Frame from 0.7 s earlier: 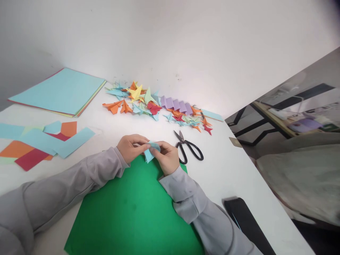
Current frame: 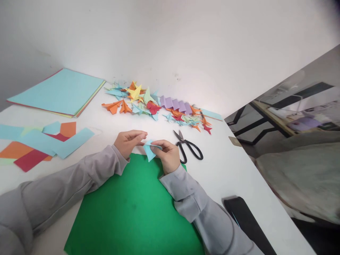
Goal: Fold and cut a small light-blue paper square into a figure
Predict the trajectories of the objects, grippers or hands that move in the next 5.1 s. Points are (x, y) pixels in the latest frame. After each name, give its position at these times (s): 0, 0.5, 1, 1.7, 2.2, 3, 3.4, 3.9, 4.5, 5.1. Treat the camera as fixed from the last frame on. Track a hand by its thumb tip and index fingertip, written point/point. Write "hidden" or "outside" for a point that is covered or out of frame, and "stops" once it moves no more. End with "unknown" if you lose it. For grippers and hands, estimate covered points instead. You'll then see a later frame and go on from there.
left hand: (147, 135)/(148, 135) (152, 142)/(152, 140) (151, 144)/(152, 144) (150, 146)/(151, 145) (151, 147)/(150, 145) (150, 149)/(151, 147) (151, 151)/(152, 151) (151, 152)/(154, 155) (159, 160)/(156, 161) (154, 158)/(157, 161)
right hand: (150, 147)/(151, 144) (151, 146)/(153, 144) (150, 147)/(152, 145) (149, 151)/(150, 145) (154, 151)/(152, 145) (148, 152)/(150, 147) (147, 152)/(148, 150) (147, 156)/(145, 152) (146, 158)/(146, 156) (147, 157)/(146, 154)

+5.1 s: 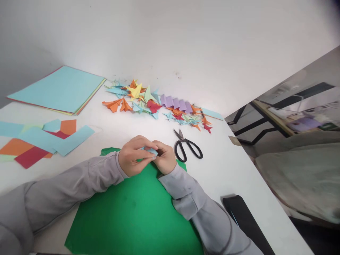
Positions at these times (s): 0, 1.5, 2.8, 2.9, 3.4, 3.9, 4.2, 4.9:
small folded light-blue paper: (152, 152) (152, 149) (156, 146) (156, 146) (153, 146) (150, 145) (149, 145) (148, 147)
left hand: (154, 156)/(157, 160) (150, 146)/(151, 144) (153, 153)/(151, 142) (154, 154)/(151, 142) (155, 156)/(154, 136) (150, 141)/(148, 141) (149, 141)/(147, 140) (151, 146)/(146, 140)
right hand: (147, 155)/(146, 152) (150, 149)/(152, 144) (151, 145)/(154, 142) (152, 145)/(155, 141) (151, 146)/(154, 142) (158, 141)/(150, 141) (154, 144)/(151, 141) (153, 146)/(150, 141)

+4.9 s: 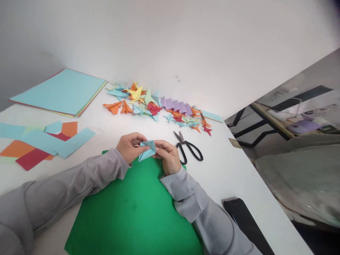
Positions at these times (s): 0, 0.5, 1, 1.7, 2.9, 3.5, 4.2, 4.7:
small folded light-blue paper: (148, 149) (148, 152) (146, 148) (147, 146) (148, 149) (150, 153) (152, 157) (153, 158)
left hand: (151, 148)/(147, 143) (152, 150)/(150, 145) (152, 147)/(150, 146) (148, 145)/(152, 146) (153, 147)/(151, 145) (150, 150)/(153, 145) (148, 151)/(155, 152) (148, 150)/(155, 152)
right hand: (154, 148)/(151, 143) (152, 149)/(149, 144) (151, 148)/(150, 145) (152, 146)/(151, 144) (151, 148)/(153, 146) (152, 150)/(153, 148) (152, 154)/(150, 154) (153, 154)/(151, 155)

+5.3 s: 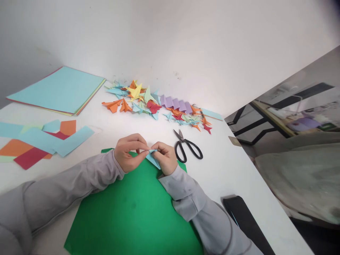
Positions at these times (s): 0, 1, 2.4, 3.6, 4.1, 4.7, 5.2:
small folded light-blue paper: (152, 157) (149, 156) (146, 155) (145, 149) (142, 142) (147, 143) (146, 139)
left hand: (148, 150)/(152, 152) (151, 146)/(153, 147) (147, 135)/(141, 151) (152, 147)/(150, 140) (146, 138)/(143, 137) (153, 148)/(148, 140) (150, 138)/(147, 139)
right hand: (152, 153)/(151, 154) (148, 148)/(147, 148) (146, 148)/(145, 153) (143, 152)/(149, 145) (143, 152)/(146, 142) (144, 153)/(149, 135) (145, 151)/(147, 133)

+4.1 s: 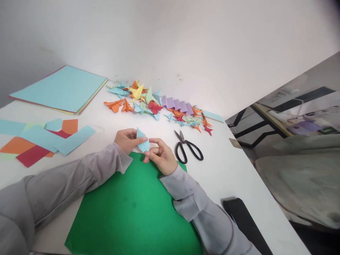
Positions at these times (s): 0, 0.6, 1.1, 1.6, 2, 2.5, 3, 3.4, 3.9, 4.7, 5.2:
small folded light-blue paper: (143, 142) (148, 143) (147, 139) (149, 138) (151, 145) (148, 145) (151, 146) (153, 148) (155, 150) (154, 153) (154, 143)
left hand: (148, 138)/(144, 137) (154, 148)/(149, 140) (152, 138)/(148, 140) (152, 142)/(147, 126) (151, 142)/(151, 142) (152, 146)/(149, 135) (153, 145)/(151, 147) (155, 150)/(150, 153) (158, 154)/(149, 157) (157, 155)/(153, 162) (158, 152)/(148, 156)
right hand: (144, 152)/(147, 142) (145, 153)/(150, 135) (146, 151)/(149, 133) (148, 148)/(153, 130) (157, 140)/(151, 134) (151, 141)/(151, 148) (151, 141)/(152, 147) (150, 142)/(152, 146) (150, 143)/(152, 148) (151, 144)/(152, 152) (151, 143)/(150, 151)

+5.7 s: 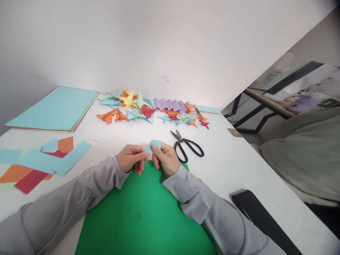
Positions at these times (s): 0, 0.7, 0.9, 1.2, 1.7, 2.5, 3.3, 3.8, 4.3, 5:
small folded light-blue paper: (154, 147) (156, 146) (156, 146) (156, 147) (154, 146) (152, 157) (145, 153) (151, 147) (151, 148) (151, 143)
left hand: (154, 153)/(147, 161) (151, 152)/(149, 157) (151, 153)/(148, 158) (152, 153)/(146, 161) (150, 152)/(147, 158) (156, 163)/(147, 168) (150, 147)/(145, 156) (154, 154)/(146, 161) (154, 155)/(149, 163) (148, 148)/(146, 141)
right hand: (151, 146)/(152, 156) (153, 145)/(153, 155) (151, 146)/(153, 157) (146, 152)/(149, 157) (153, 143)/(149, 157) (150, 148)/(151, 158) (150, 146)/(152, 156) (150, 146)/(150, 157) (153, 144)/(155, 156) (156, 142)/(153, 147)

